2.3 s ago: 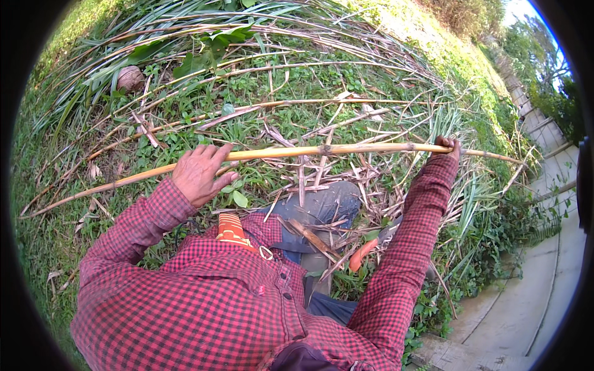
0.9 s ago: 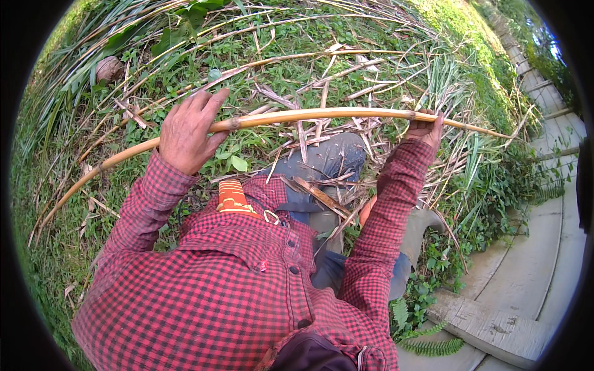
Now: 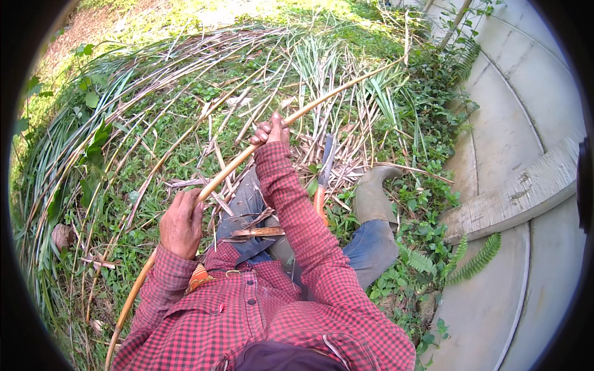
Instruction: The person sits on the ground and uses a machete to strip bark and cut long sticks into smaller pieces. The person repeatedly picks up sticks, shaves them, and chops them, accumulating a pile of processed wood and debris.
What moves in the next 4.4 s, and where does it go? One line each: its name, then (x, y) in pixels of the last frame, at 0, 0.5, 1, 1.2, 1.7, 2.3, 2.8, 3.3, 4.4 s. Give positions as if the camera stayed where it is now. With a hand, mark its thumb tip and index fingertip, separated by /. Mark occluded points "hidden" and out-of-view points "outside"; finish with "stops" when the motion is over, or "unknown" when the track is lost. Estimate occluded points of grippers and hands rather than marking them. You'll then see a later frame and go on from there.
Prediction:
machete with orange handle: (324, 180) (324, 180) (324, 180) (324, 180) (323, 169) (325, 174) (324, 170) (319, 169) (310, 170)
long peeled yellow cane: (232, 165) (140, 98) hidden hidden hidden hidden hidden hidden hidden
long orange-yellow cane: (160, 169) (160, 169) (160, 169) (160, 169) (156, 138) (142, 128) (177, 126) (151, 72) (182, 192)
left hand: (199, 207)/(192, 196) (79, 214)/(74, 214) unknown
right hand: (278, 112)/(276, 112) (227, 26)/(227, 31) (293, 186)/(291, 180) (328, 207)/(327, 206) (309, 216)/(315, 214) (309, 215)/(326, 200) (311, 193)/(316, 193) stops

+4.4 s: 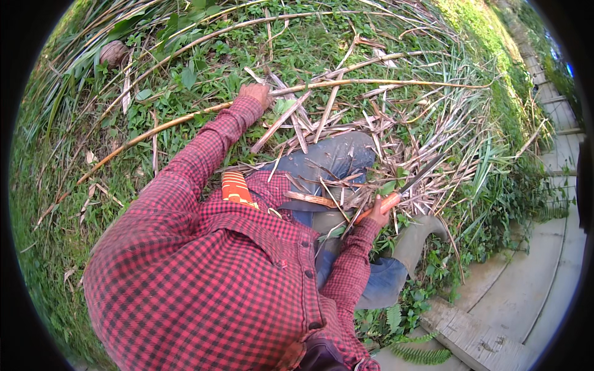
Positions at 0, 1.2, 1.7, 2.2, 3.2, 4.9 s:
machete with orange handle: (408, 185) (434, 207) (430, 183) (426, 189) (301, 57) (502, 219)
long orange-yellow cane: (274, 93) (378, 84) hidden hidden (274, 138) hidden
left hand: (270, 99)/(264, 91) (230, 89)/(215, 89) unknown
right hand: (378, 195)/(383, 199) (379, 194)/(384, 198) (374, 191)/(383, 192) (379, 192)/(386, 194) (339, 116)/(355, 106) (450, 212)/(457, 214)

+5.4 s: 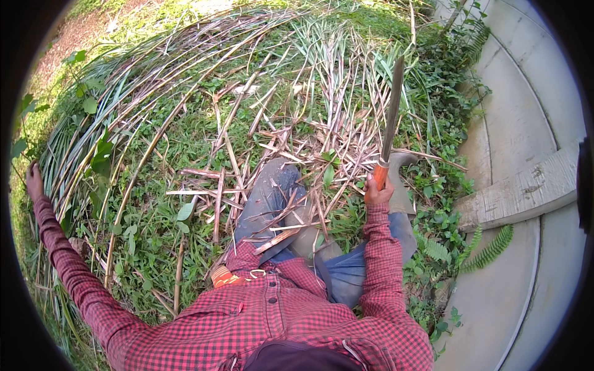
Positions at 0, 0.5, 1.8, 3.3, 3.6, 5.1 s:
machete with orange handle: (390, 134) (375, 169) (377, 169) (324, 36) (306, 46) outside
long yellow cane with dark nodes: (144, 160) (154, 135) (205, 129) (266, 86) (245, 128) hidden
left hand: (35, 164)/(34, 160) (157, 153)/(153, 151) (191, 144)/(186, 149) (246, 123)/(242, 116) (263, 137)/(253, 112) unknown
right hand: (370, 175)/(373, 173) (357, 211)/(360, 208) (354, 207)/(358, 200) (326, 73)/(334, 69) (290, 75)/(296, 74) outside

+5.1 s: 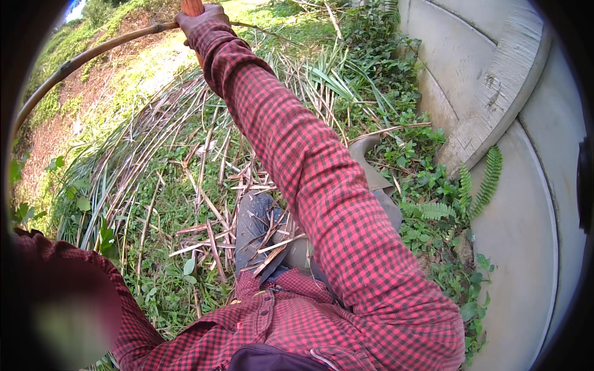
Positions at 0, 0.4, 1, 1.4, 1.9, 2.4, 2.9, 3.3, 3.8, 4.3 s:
machete with orange handle: (192, 9) (186, 42) (118, 112) (130, 129) (121, 128) (319, 129) (153, 94) (352, 148) (362, 166) (370, 183)
long yellow cane with dark nodes: (67, 68) (96, 134) (116, 156) (155, 156) (147, 156) (186, 140) (193, 138) (145, 138) (154, 162) (139, 159)
right hand: (165, 26)/(180, 26) (196, 66)/(203, 64) (145, 138)/(158, 125) (158, 151)/(170, 139) (155, 155)/(167, 138) (337, 167)/(345, 155) (200, 118)/(207, 93) (364, 163)/(372, 154) (360, 204)/(364, 200) (365, 216)/(368, 214)

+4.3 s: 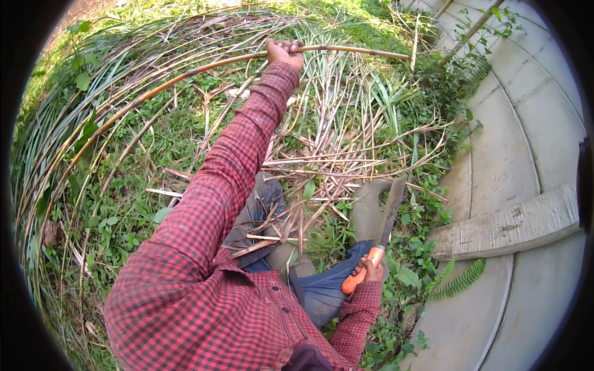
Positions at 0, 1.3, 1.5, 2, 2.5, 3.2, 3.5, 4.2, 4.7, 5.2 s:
machete with orange handle: (385, 234) (379, 232) (379, 231) (383, 231) (384, 231) (380, 231) (381, 232) (383, 232) (382, 231) (374, 227)
long yellow cane with dark nodes: (190, 72) (131, 143) stops
long cane with brown husk: (204, 144) (188, 145) (187, 138) (178, 202) (191, 174) (195, 137) (139, 100) (237, 129) (212, 182) (266, 137)
left hand: (267, 40)/(278, 45) (185, 154)/(178, 151) (185, 146)/(177, 146) (186, 220)/(179, 210) (186, 175)/(184, 173) (192, 146)/(191, 152) (131, 107)/(125, 111) (229, 127)/(231, 121) (152, 240)/(144, 237) (260, 146)/(248, 143)

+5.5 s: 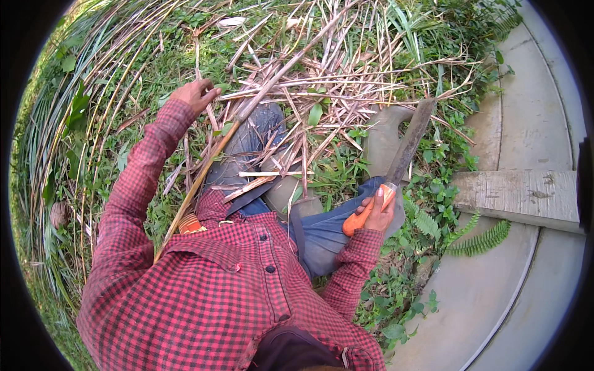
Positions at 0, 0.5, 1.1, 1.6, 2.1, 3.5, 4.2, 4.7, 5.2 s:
machete with orange handle: (399, 167) (334, 133) (325, 58) (322, 64) (275, 101) (330, 68) (289, 114) (347, 123) (325, 111)
long cane with brown husk: (241, 118) (236, 112) (235, 106) (240, 100) (244, 104) (258, 101) (254, 108) (249, 103) (229, 92)
left hand: (222, 93)/(210, 93) (188, 187)/(183, 189) (196, 161)/(187, 166) (203, 149)/(196, 153) (209, 150)/(203, 155) (219, 149)/(214, 167) (220, 148)/(215, 167) (200, 176)/(193, 181) (185, 177)/(183, 203)
right hand: (380, 189)/(379, 189) (330, 147)/(332, 150) (318, 63)/(323, 68) (317, 76)/(322, 81) (285, 112)/(290, 107) (323, 76)/(329, 79) (295, 130)/(301, 125) (339, 132)/(342, 136) (324, 126)/(332, 107)

